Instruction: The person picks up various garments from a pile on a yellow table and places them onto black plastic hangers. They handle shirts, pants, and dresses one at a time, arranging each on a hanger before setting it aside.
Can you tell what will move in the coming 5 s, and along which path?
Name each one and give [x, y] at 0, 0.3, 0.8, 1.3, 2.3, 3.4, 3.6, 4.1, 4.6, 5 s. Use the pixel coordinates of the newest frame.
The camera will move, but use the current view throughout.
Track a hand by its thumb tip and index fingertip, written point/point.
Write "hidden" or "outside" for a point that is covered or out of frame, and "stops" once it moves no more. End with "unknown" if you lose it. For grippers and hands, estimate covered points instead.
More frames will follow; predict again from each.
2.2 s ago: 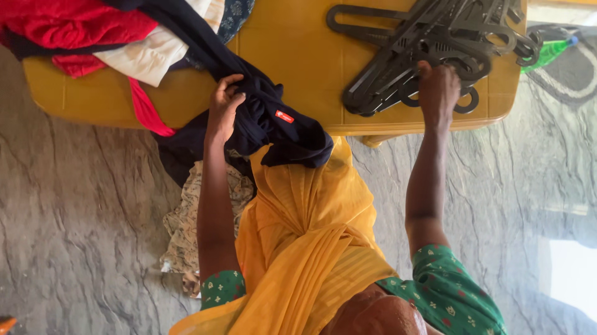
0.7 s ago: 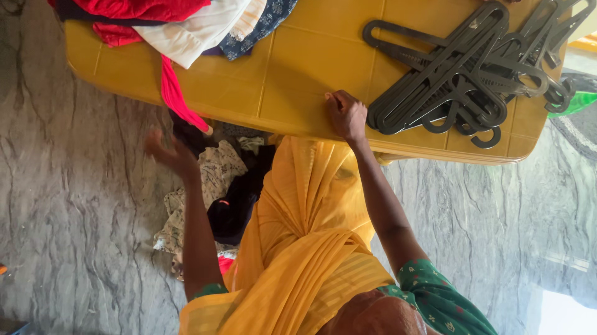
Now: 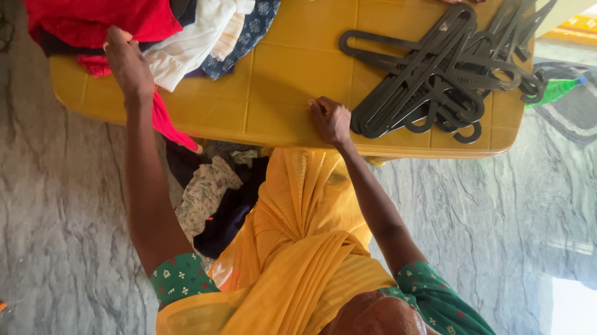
red ruffled top: [98, 19] [103, 29] [210, 91] [193, 70] [197, 68] [214, 72] [211, 76] [215, 84] [206, 80] [199, 75]
black plastic hanger: hidden hidden [290, 76] [289, 86] [283, 92] [290, 105] [289, 105] [292, 109] [295, 128] [301, 141]
left hand: [135, 44]/[128, 38] [147, 40]/[145, 29] [300, 165]/[297, 165] [300, 52]/[285, 28] [287, 49]/[287, 45] [283, 100]/[271, 84] [268, 150]/[254, 140] [261, 174]/[263, 176] [225, 120]/[215, 115] [277, 67]/[261, 51]
right hand: [311, 103]/[314, 106] [312, 101]/[313, 103] [312, 99]/[316, 103] [319, 98]/[322, 98] [328, 63]/[337, 62] [350, 87]/[349, 98] [351, 85]/[348, 95] [351, 87]/[347, 85] [350, 85]/[341, 90] [350, 97]/[342, 102]

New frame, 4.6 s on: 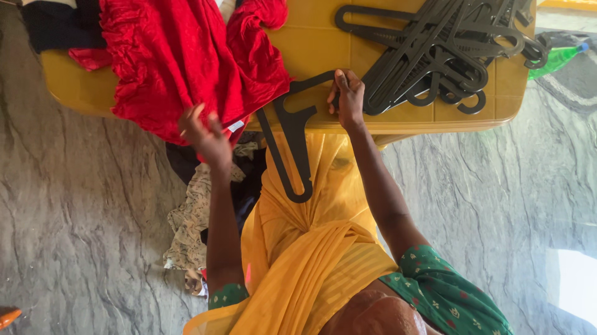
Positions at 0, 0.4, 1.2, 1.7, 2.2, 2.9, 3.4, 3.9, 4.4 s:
red ruffled top: [187, 70] [180, 65] [171, 57] [175, 58] [176, 56] [176, 58] [178, 57] [175, 55] [178, 51]
black plastic hanger: [285, 116] [292, 130] [328, 139] [330, 145] [313, 170] [387, 33] [401, 31] [400, 25] [393, 10]
left hand: [211, 111]/[201, 106] [264, 53]/[247, 37] [253, 49]/[244, 39] [256, 51]/[248, 40] [258, 50]/[251, 44] [258, 51]/[253, 46] [257, 52]/[252, 47] [246, 50]/[230, 32] [248, 60]/[238, 47]
right hand: [340, 69]/[331, 75] [340, 82]/[333, 87] [382, 94]/[370, 100] [383, 101]/[372, 107] [337, 125]/[331, 129] [491, 52]/[465, 61] [484, 42]/[477, 48] [455, 51]/[475, 42] [442, 49]/[454, 36]

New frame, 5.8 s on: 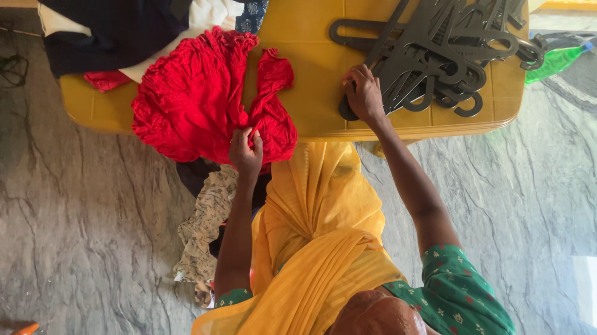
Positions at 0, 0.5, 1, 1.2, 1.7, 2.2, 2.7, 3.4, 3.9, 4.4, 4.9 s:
red ruffled top: [205, 98] [222, 181] [221, 223] stops
navy buttoned cardigan: [112, 35] [112, 35] [112, 35] [112, 35] outside [176, 80] [199, 94] [192, 86] [186, 92] [179, 98] [194, 110]
black plastic hanger: hidden hidden hidden hidden outside [259, 59] [288, 88] [269, 100] [264, 110] [248, 115] [271, 120]
left hand: [255, 131]/[251, 128] [233, 183]/[228, 183] [154, 150]/[150, 147] [143, 80]/[128, 64] [126, 41]/[121, 25] [260, 143]/[262, 141] [278, 84]/[270, 64] [259, 43]/[252, 44] unknown
right hand: [347, 83]/[346, 80] [346, 82]/[345, 80] [313, 96]/[317, 87] [312, 96]/[317, 85] [314, 96]/[318, 84] [331, 78]/[334, 65] [324, 76]/[336, 53] [317, 82]/[317, 73] [302, 121]/[300, 101] [294, 140]/[291, 123] [328, 105]/[321, 99]

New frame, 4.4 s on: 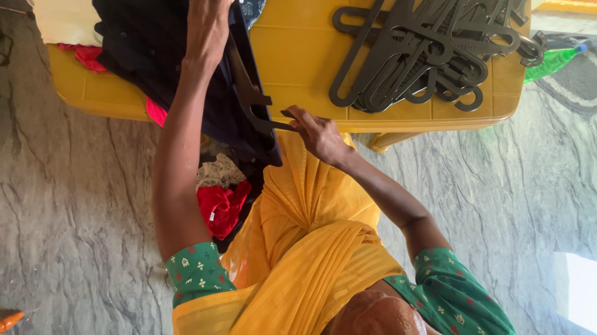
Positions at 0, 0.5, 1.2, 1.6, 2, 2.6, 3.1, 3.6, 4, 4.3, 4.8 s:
navy buttoned cardigan: [182, 65] [199, 83] [214, 71] [213, 70] [229, 78] [228, 76] stops
black plastic hanger: [248, 98] [270, 105] [300, 77] [296, 82] [303, 79] stops
left hand: [223, 2]/outside [256, 24]/[243, 12] [266, 84]/[258, 77] [265, 81]/[260, 84] [292, 93]/[288, 94] [278, 99]/[278, 96] [285, 93]/[281, 94] [285, 89]/[281, 89] [281, 94]/[277, 93] [276, 92]/[275, 95] [282, 95]/[278, 95]
right hand: [294, 125]/[291, 107] [329, 91]/[322, 85] [359, 57]/[356, 55] [342, 79]/[346, 67] [287, 105]/[297, 101] [290, 107]/[294, 94] [293, 97]/[294, 94] [290, 101]/[294, 97] stops

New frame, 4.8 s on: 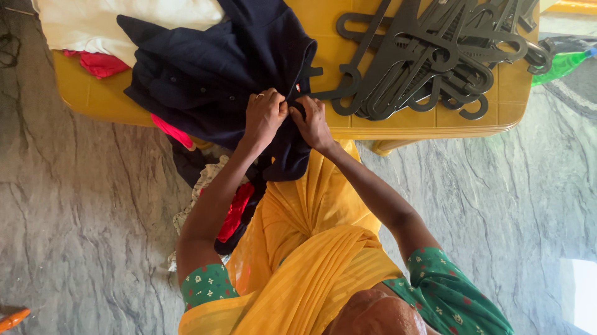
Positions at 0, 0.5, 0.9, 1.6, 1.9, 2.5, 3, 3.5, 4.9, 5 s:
left hand: [284, 101]/[280, 100] [285, 102]/[280, 104] [286, 107]/[285, 105] [287, 107]/[281, 109] [284, 105]/[280, 110] [288, 110]/[282, 113] [289, 112]/[285, 116] [290, 110]/[285, 113] [295, 106]/[288, 89] [294, 105]/[288, 87]
right hand: [291, 110]/[296, 103] [292, 111]/[298, 103] [290, 117]/[298, 104] [291, 121]/[299, 110] [292, 120]/[299, 109] [292, 120]/[299, 107] [295, 120]/[297, 108] [290, 121]/[297, 107] [313, 110]/[315, 94] [317, 107]/[321, 92]

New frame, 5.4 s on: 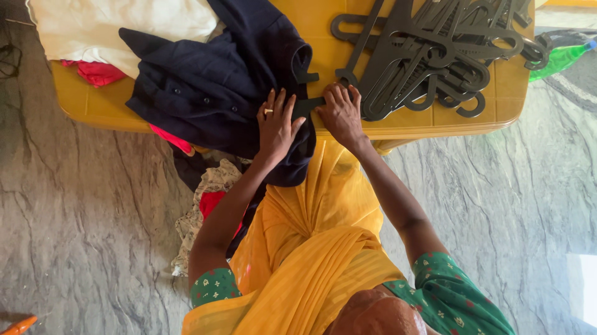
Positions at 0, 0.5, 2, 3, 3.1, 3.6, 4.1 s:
navy buttoned cardigan: [229, 87] [229, 89] [230, 86] [225, 107] [225, 108] [230, 91] [227, 86]
black plastic hanger: [300, 96] [300, 98] [296, 88] [293, 130] [293, 133] [304, 98] [298, 85]
left hand: [304, 117]/[292, 95] [310, 139]/[298, 142] [290, 159]/[283, 138] [259, 47]/[264, 39] [261, 47]/[268, 35] [293, 90]/[290, 69] [285, 164]/[280, 157]
right hand: [317, 109]/[323, 92] [316, 107]/[319, 93] [318, 91]/[331, 78] [318, 144]/[328, 131] [317, 147]/[328, 135] [327, 113]/[343, 100] [328, 92]/[345, 81]

